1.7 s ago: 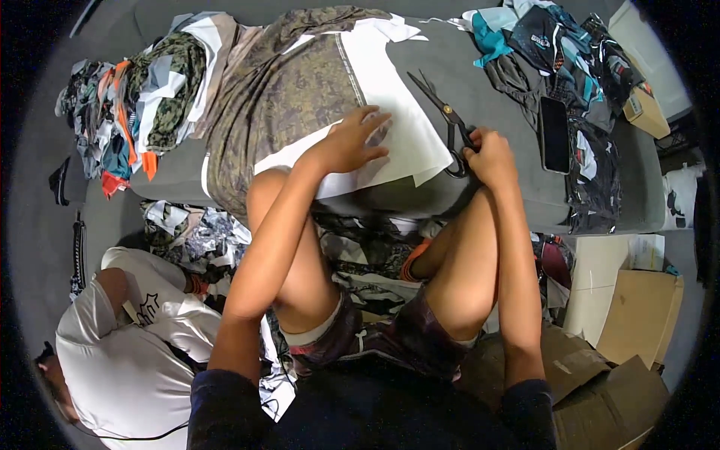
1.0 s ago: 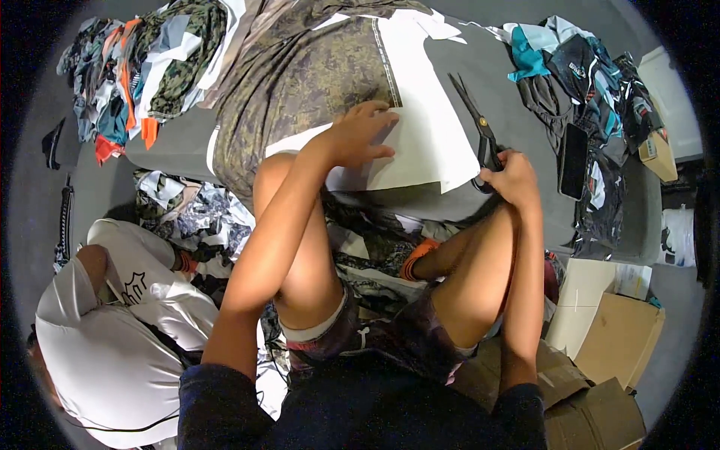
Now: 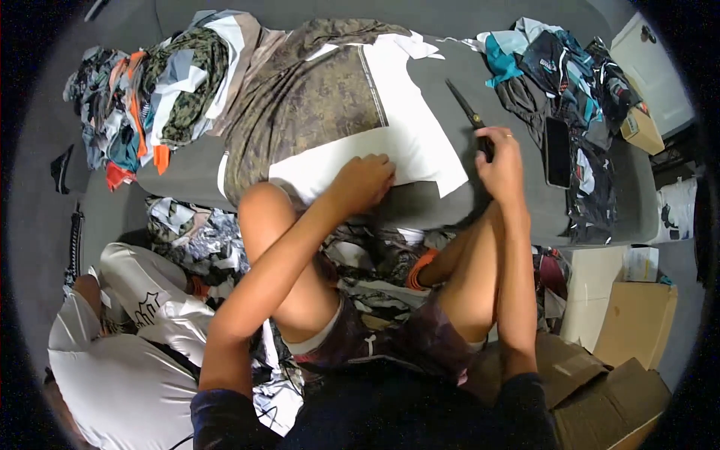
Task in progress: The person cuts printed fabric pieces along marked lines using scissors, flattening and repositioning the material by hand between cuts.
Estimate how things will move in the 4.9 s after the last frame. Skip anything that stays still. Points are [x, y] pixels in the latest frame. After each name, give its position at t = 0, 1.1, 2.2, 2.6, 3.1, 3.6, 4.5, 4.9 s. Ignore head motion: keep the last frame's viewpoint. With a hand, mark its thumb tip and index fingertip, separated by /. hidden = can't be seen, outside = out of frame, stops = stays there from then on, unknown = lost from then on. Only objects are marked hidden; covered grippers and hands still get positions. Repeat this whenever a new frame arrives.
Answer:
left hand: [387, 177]/[383, 171] [379, 178]/[375, 174] [381, 174]/[375, 168] [378, 176]/[376, 169] [378, 169]/[375, 162] [375, 165]/[370, 160] stops
right hand: [479, 150]/[480, 137] [414, 176]/[411, 173] [419, 171]/[418, 170] [416, 172]/[413, 168] [414, 168]/[412, 163] [416, 162]/[413, 157] [417, 157]/[413, 153] [417, 153]/[414, 150]

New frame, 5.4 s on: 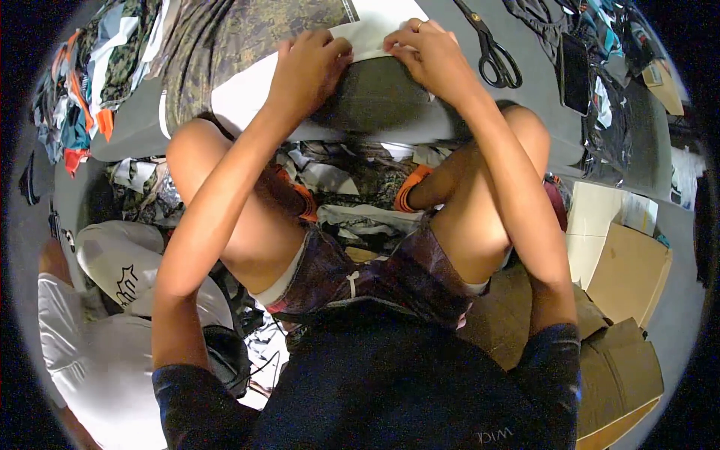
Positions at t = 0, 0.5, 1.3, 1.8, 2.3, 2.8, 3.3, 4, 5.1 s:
left hand: [346, 59]/[342, 55] [348, 55]/[343, 54] [342, 50]/[337, 51] [351, 51]/[345, 44] [346, 44]/[342, 40] [351, 44]/[344, 40] [349, 43]/[342, 43] [336, 46]/[330, 44] [323, 45]/[321, 42]
right hand: [400, 51]/[395, 46] [401, 50]/[396, 46] [395, 47]/[398, 45] [395, 42]/[393, 39] [388, 37]/[390, 38] [390, 40]/[390, 39] [390, 36]/[394, 36] [398, 40]/[402, 39] [407, 36]/[403, 34]

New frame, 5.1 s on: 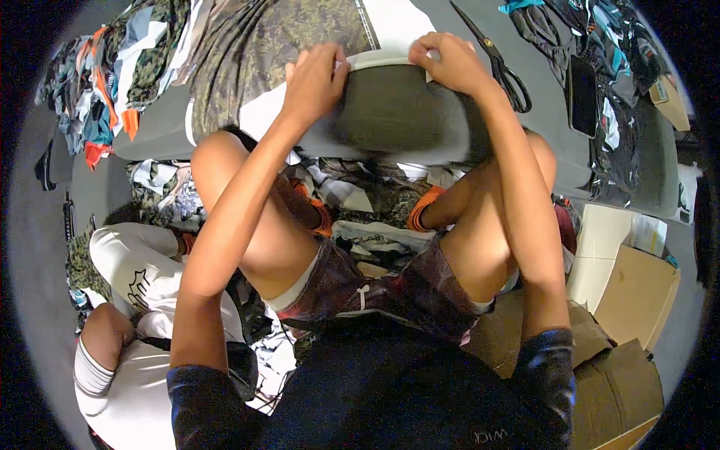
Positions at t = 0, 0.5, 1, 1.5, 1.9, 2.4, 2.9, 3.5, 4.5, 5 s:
left hand: [344, 67]/[342, 64] [349, 72]/[346, 68] [346, 61]/[342, 60] [346, 67]/[344, 61] [348, 61]/[344, 59] [353, 64]/[352, 59] [357, 57]/[350, 55] [361, 69]/[355, 67] [367, 78]/[363, 75] [369, 84]/[367, 80]
right hand: [423, 60]/[420, 58] [418, 60]/[416, 57] [416, 56]/[417, 56] [413, 58]/[414, 56] [417, 52]/[419, 54] [411, 53]/[404, 54] [412, 57]/[406, 56] [420, 63]/[418, 61] [421, 75]/[421, 77] [422, 79]/[421, 82]

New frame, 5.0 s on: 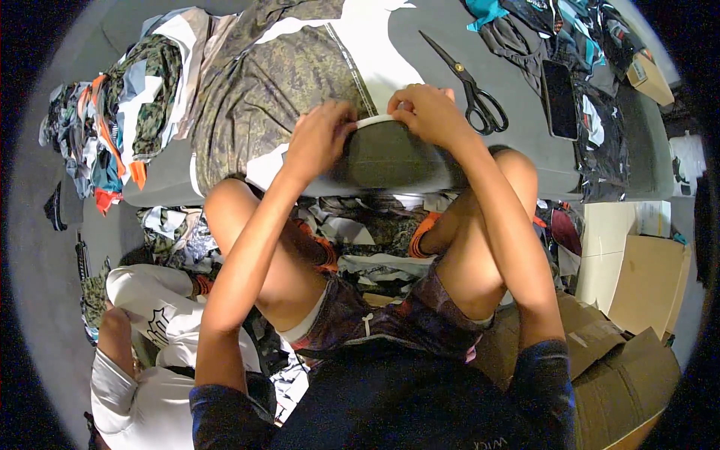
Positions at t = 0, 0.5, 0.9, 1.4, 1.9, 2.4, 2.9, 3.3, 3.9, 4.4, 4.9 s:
large black tailor scissors: [461, 72] [461, 72] [461, 72] [461, 72] [463, 74] [465, 147] [411, 204] [408, 194] [410, 194] stops
camouflage printed fabric with white border: [308, 87] [307, 89] [309, 86] [308, 86] [302, 88] [305, 88] [315, 93] [318, 95] [316, 99] stops
left hand: [351, 128]/[349, 124] [351, 128]/[355, 118] [360, 124]/[379, 103] [362, 123]/[378, 97] [363, 121]/[378, 95] [360, 121]/[375, 94] [364, 126]/[380, 99] stops
right hand: [400, 115]/[400, 118] [401, 114]/[399, 114] [401, 113]/[399, 114] [408, 104]/[403, 98] [484, 121]/[492, 112] [473, 200]/[465, 192] [398, 272]/[413, 261] [393, 255]/[418, 254] [394, 249]/[418, 258] [396, 250]/[419, 261] [397, 250]/[423, 255]

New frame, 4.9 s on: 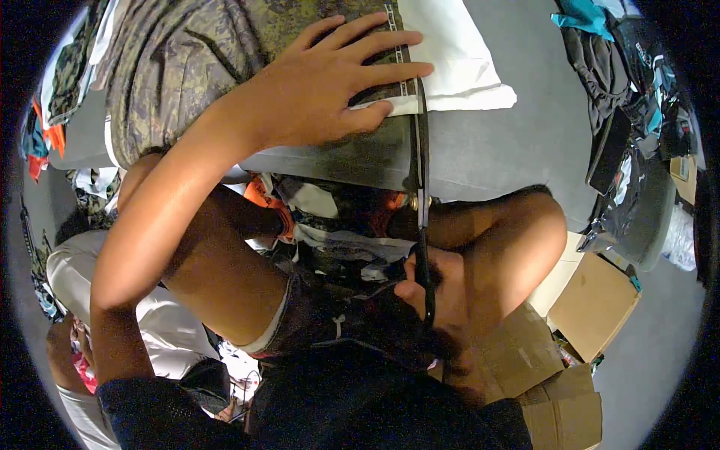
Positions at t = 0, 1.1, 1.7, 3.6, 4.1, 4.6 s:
right hand: [388, 288]/[413, 287] [386, 272]/[405, 282] [386, 274]/[409, 275] [401, 280]/[418, 294] unknown

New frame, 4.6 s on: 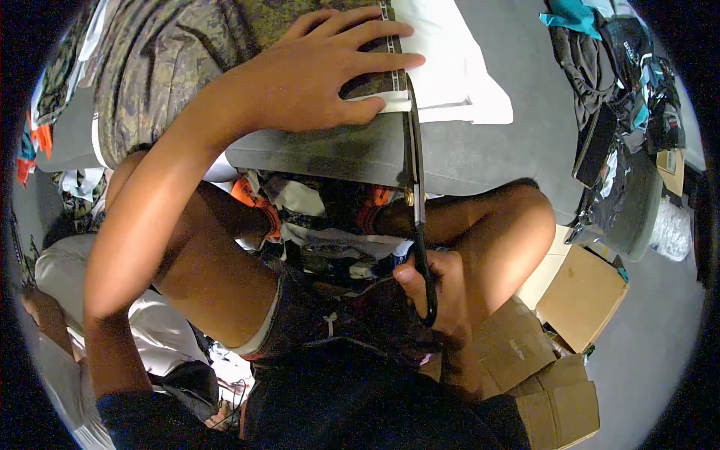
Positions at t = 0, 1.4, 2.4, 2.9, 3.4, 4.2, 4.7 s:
large black tailor scissors: [417, 199] [417, 193] [418, 192] [434, 232] [485, 219] [457, 206] [448, 208]
camouflage printed fabric with white border: [296, 32] [293, 31] [297, 30] [308, 6] [327, 51] stops
left hand: [370, 95]/[422, 59] [371, 93]/[423, 58] [371, 94]/[424, 59] [379, 81]/[419, 45] [434, 243]/[455, 193] [423, 342]/[463, 286] [469, 347]/[513, 297]
right hand: [396, 271]/[410, 288] [392, 270]/[402, 283] [396, 263]/[405, 282] [414, 290]/[416, 304] [446, 271]/[443, 293] [419, 264]/[429, 281] [417, 263]/[420, 272]

